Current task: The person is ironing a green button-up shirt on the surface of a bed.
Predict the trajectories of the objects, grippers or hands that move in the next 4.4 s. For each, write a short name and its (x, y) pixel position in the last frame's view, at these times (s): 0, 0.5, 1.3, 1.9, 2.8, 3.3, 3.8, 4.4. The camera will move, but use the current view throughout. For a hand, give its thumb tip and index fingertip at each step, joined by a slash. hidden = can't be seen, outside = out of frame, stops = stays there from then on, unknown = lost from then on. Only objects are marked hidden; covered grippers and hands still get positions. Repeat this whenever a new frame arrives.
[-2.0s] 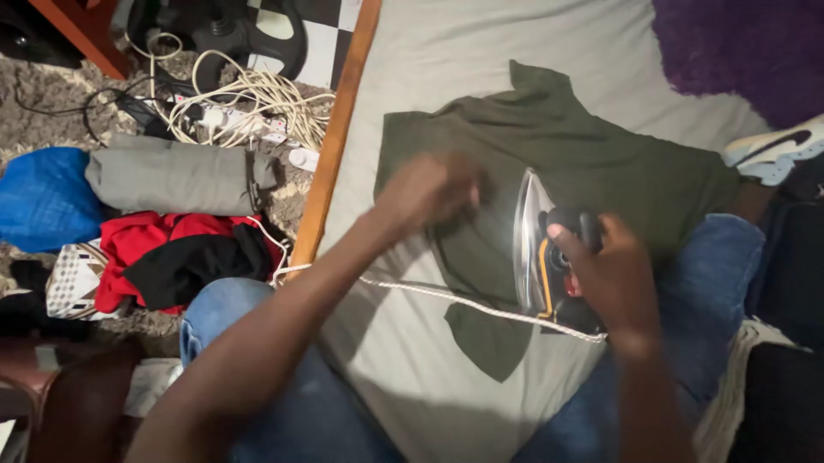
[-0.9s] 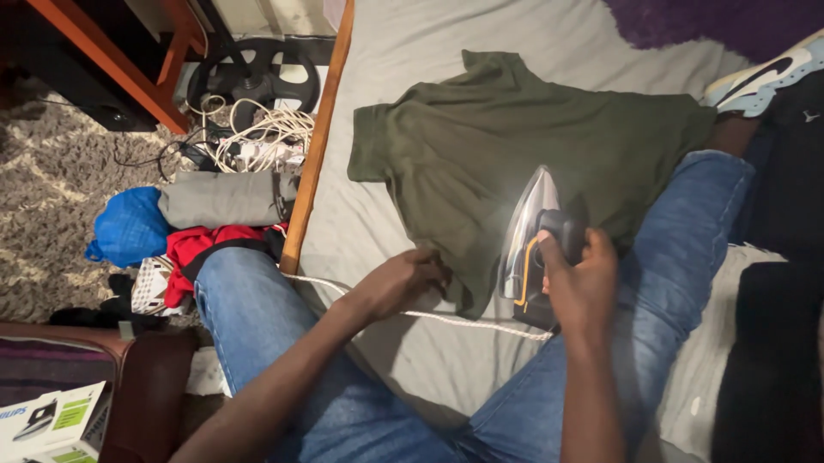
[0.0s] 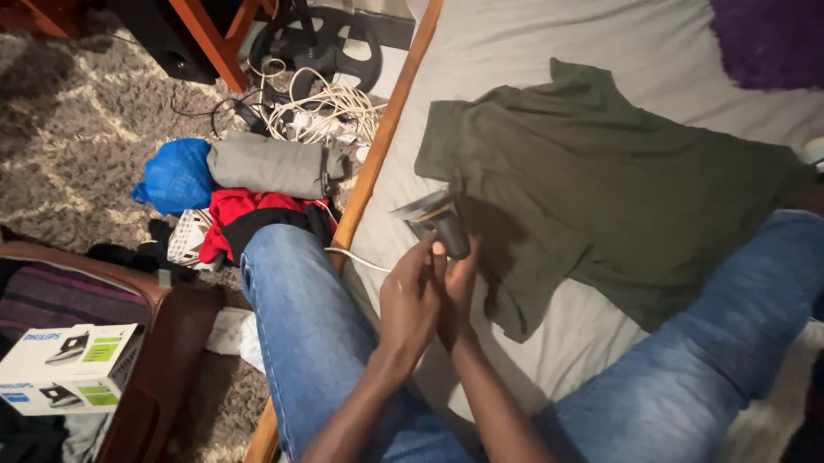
green button-up shirt: (599, 193) (599, 193) (616, 188) (609, 177) (758, 86) outside (682, 173) (552, 126)
left hand: (432, 260)/(431, 235) (434, 258)/(430, 245) (501, 277)/(497, 271) (538, 234)/(523, 237) outside outside outside (663, 63)/(670, 26)
right hand: (438, 248)/(453, 228) (455, 265)/(473, 233) (582, 311)/(590, 294) (644, 309)/(654, 298) outside unknown

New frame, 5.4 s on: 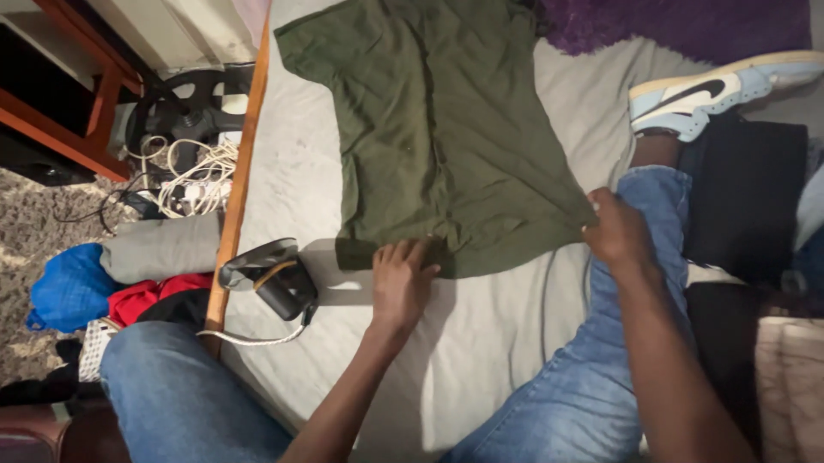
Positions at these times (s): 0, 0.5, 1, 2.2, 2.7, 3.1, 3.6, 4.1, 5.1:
green button-up shirt: (435, 135) (441, 128) (437, 120) (429, 127) (437, 133) (453, 132) (441, 132) (442, 131) (448, 135)
left hand: (431, 268)/(429, 241) (432, 257)/(432, 244) (431, 257)/(437, 244) (363, 242)/(327, 224) (354, 228)/(342, 213) (421, 243)/(401, 212) (553, 220)/(560, 209) (573, 218)/(572, 203) (471, 252)/(489, 226)
right hand: (587, 225)/(593, 195) (468, 250)/(467, 235) (464, 235)/(463, 229) (442, 265)/(442, 247) (442, 257)/(439, 253) (459, 249)/(454, 236) (582, 227)/(597, 202) (578, 221)/(580, 194) (603, 226)/(600, 212)

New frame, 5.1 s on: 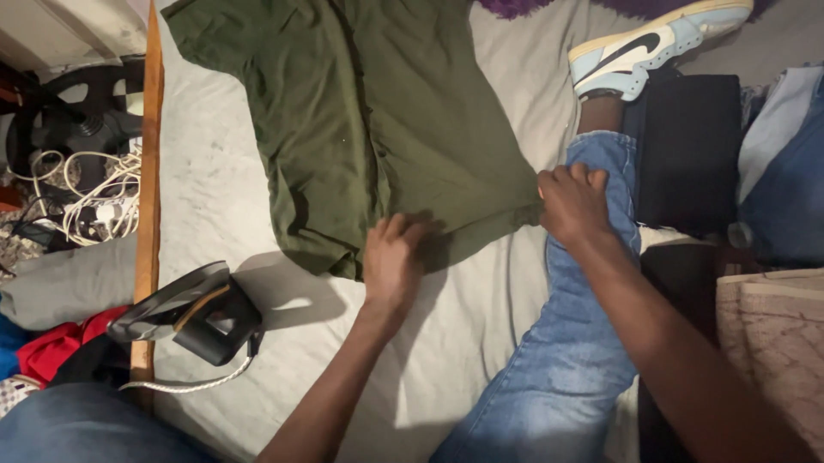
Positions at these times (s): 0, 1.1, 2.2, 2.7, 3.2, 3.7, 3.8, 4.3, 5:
green button-up shirt: (376, 126) (375, 123) (330, 122) (328, 131) (315, 143) (315, 143) (323, 141) (328, 141) (335, 142)
left hand: (416, 255)/(432, 225) (407, 291)/(422, 270) (304, 261)/(238, 242) (294, 262)/(255, 231) (278, 288)/(259, 257) (275, 294)/(256, 274) (279, 287)/(265, 272) (292, 290)/(270, 280) (375, 296)/(369, 288)
right hand: (548, 206)/(544, 192) (553, 215)/(554, 185) (384, 276)/(380, 247) (382, 275)/(377, 251) (334, 288)/(330, 259) (355, 287)/(351, 257) (381, 267)/(382, 247) (383, 267)/(383, 248) (404, 247)/(400, 233)

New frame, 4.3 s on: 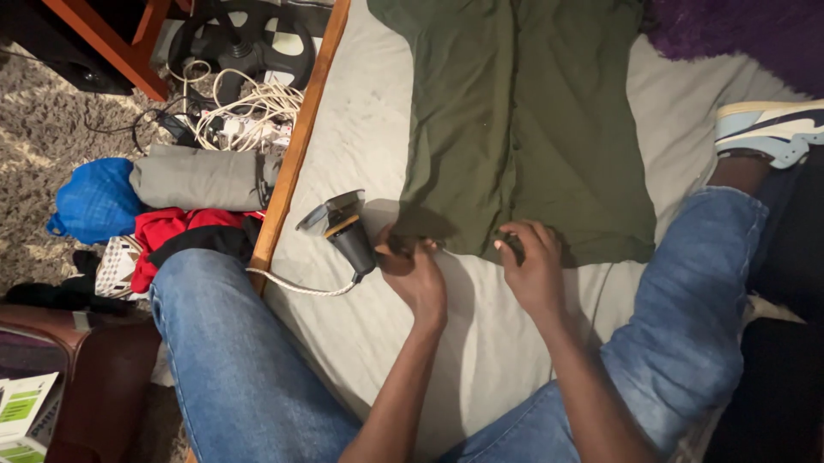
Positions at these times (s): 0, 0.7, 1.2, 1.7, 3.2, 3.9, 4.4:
black and silver clothes iron: (341, 228) (341, 228) (341, 228) (341, 228) (335, 234) (493, 243) (470, 205)
green button-up shirt: (521, 116) (525, 119) (528, 115) (524, 117) (480, 111) (470, 100) (471, 95)
left hand: (419, 237)/(402, 223) (491, 267)/(487, 259) (489, 247)/(490, 238) (513, 272)/(511, 257) (258, 288)/(275, 282) (390, 199)/(384, 219) (399, 198)/(394, 212)
right hand: (500, 246)/(507, 229) (523, 236)/(526, 221) (529, 236)/(521, 221) (524, 238)/(515, 223) (316, 261)/(339, 250) (496, 204)/(500, 216) (452, 164)/(467, 186)

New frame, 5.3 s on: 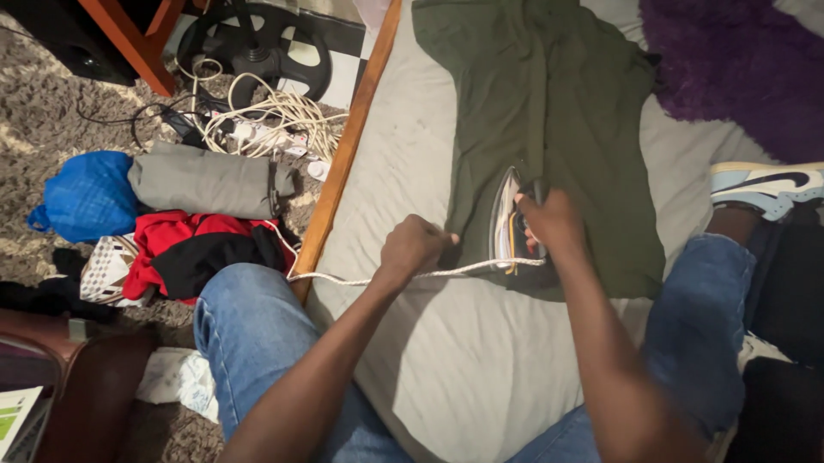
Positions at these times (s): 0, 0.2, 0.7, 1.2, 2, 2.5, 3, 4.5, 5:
black and silver clothes iron: (521, 229) (524, 228) (524, 228) (524, 228) (524, 228) (524, 228) (516, 244) (487, 186) (493, 159)
green button-up shirt: (547, 141) (546, 143) (543, 144) (557, 131) (542, 133) (548, 132) (546, 131) (539, 130) (542, 122)
left hand: (455, 239)/(437, 250) (455, 257)/(429, 261) (439, 270)/(433, 269) (416, 184)/(411, 195) (449, 82)/(437, 81) (444, 107)/(427, 107) (452, 253)/(419, 254) (440, 252)/(431, 258) (435, 258)/(425, 259)
right hand: (519, 197)/(527, 215) (570, 221)/(580, 227) (454, 270)/(450, 262) (449, 254)/(446, 252) (430, 264)/(425, 271) (543, 230)/(540, 240) (521, 220)/(530, 225) (482, 159)/(498, 171) (483, 132)/(505, 141)

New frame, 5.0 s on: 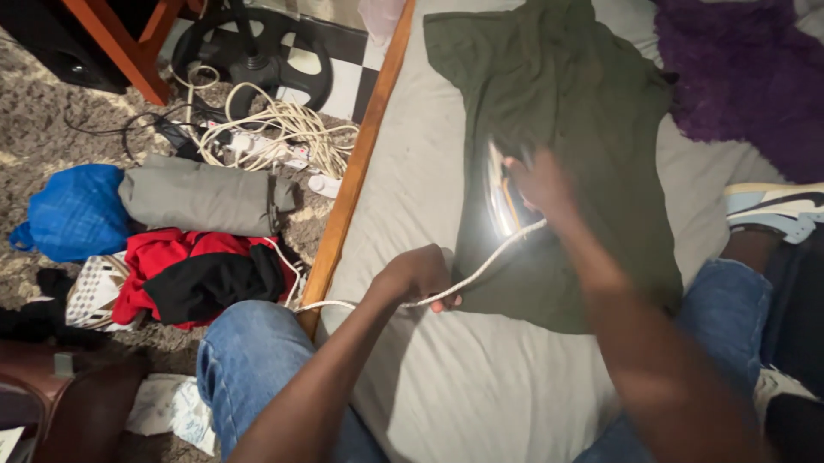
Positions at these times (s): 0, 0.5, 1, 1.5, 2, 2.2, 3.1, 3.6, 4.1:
black and silver clothes iron: (512, 190) (511, 173) (497, 243) (502, 293) (536, 269) (511, 332) (655, 349) (682, 337) (693, 342)
green button-up shirt: (566, 154) (567, 159) (560, 162) (567, 169) (567, 169) (567, 169) (567, 169) (561, 184) (556, 184)
left hand: (456, 302)/(444, 302) (456, 304)/(442, 305) (446, 304)/(434, 304) (450, 308)/(438, 308) (458, 307)/(441, 306) (458, 307)/(441, 305) (496, 247)/(480, 252) (597, 286)/(582, 302) (604, 285)/(580, 291)
right hand: (505, 164)/(526, 172) (501, 143)/(520, 154) (495, 217)/(514, 216) (500, 267)/(514, 267) (532, 245)/(551, 262) (512, 305)/(530, 307) (647, 333)/(648, 345) (683, 332)/(679, 336) (689, 339)/(682, 341)

